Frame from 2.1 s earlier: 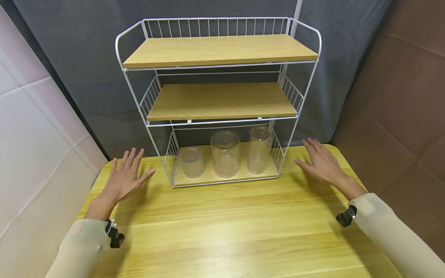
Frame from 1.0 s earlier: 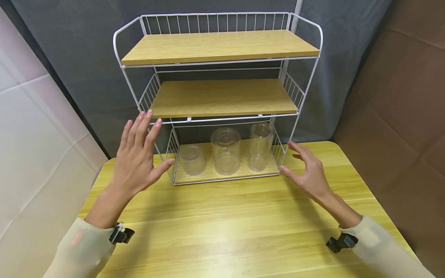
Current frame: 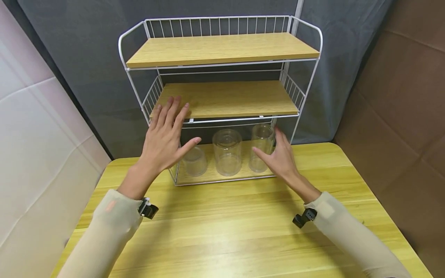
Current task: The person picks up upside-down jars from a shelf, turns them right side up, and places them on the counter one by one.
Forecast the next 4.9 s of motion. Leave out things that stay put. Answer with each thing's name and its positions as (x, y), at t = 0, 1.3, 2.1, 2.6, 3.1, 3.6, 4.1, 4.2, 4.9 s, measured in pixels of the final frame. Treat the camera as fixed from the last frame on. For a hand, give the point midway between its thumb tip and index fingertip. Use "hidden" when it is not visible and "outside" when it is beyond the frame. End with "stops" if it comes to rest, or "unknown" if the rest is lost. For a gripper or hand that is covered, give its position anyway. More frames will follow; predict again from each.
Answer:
tall narrow clear jar: (261, 148) (262, 150) (254, 166) (245, 164) (242, 162) (233, 168) (211, 171) (204, 173) (169, 191)
left hand: (184, 121) (187, 123) (194, 140) (213, 175) (209, 172) (201, 170) (186, 169) (182, 170) (157, 179)
right hand: (254, 136) (254, 137) (254, 147) (263, 144) (261, 150) (249, 160) (253, 157) (255, 153) (250, 129)

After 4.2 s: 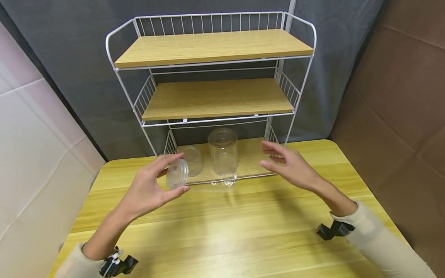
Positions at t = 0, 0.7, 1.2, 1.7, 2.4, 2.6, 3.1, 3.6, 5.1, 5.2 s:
tall narrow clear jar: (200, 175) (164, 193) (147, 196) (142, 197) stops
left hand: (177, 171) (151, 181) (137, 183) (133, 183) (135, 184) (137, 181) (155, 168) (174, 159) (180, 152) (180, 152)
right hand: (251, 152) (245, 128) (242, 122) stops

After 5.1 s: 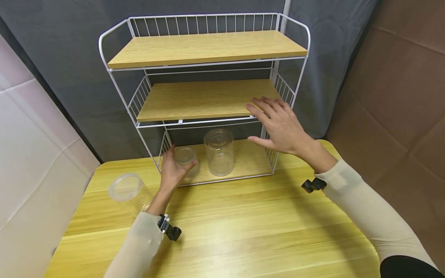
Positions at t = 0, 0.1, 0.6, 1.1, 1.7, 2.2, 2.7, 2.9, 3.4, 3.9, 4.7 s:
short frosted jar: (186, 162) (186, 162) (187, 162) (187, 166) (190, 165) (203, 162) (220, 156) (227, 156) (235, 160) (249, 164) (281, 179)
left hand: (176, 153) (176, 154) (177, 155) (176, 158) (176, 159) (186, 157) (197, 151) (202, 151) (212, 157) (197, 147) (180, 126)
right hand: (238, 123) (237, 123) (238, 122) (238, 123) (238, 122) (239, 133) (230, 157) (232, 156) (238, 157) (249, 157) (269, 174)

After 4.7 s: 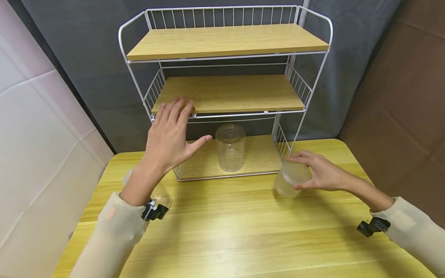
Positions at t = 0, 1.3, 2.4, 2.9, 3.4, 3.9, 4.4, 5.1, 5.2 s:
short frosted jar: (292, 178) (299, 186) stops
large wide clear jar: (231, 148) (231, 148) (231, 148) (231, 148) (230, 147) (230, 147) (231, 151) (235, 160) (234, 160)
left hand: (193, 120) (192, 122) (192, 121) (192, 122) (191, 122) (191, 121) (189, 120) (204, 153) (205, 157)
right hand: (280, 173) (287, 182) (245, 151) (231, 139) (224, 135) (222, 136) (222, 140) (237, 147) (241, 146)

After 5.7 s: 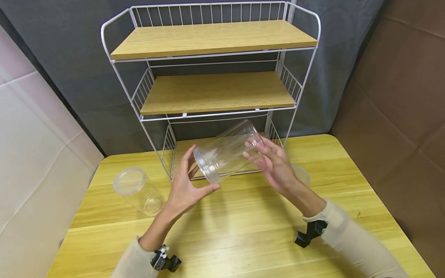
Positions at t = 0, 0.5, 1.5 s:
large wide clear jar: (228, 152) (225, 156) (223, 179)
left hand: (198, 165) (192, 162) (212, 172)
right hand: (243, 140) (242, 149) (227, 184)

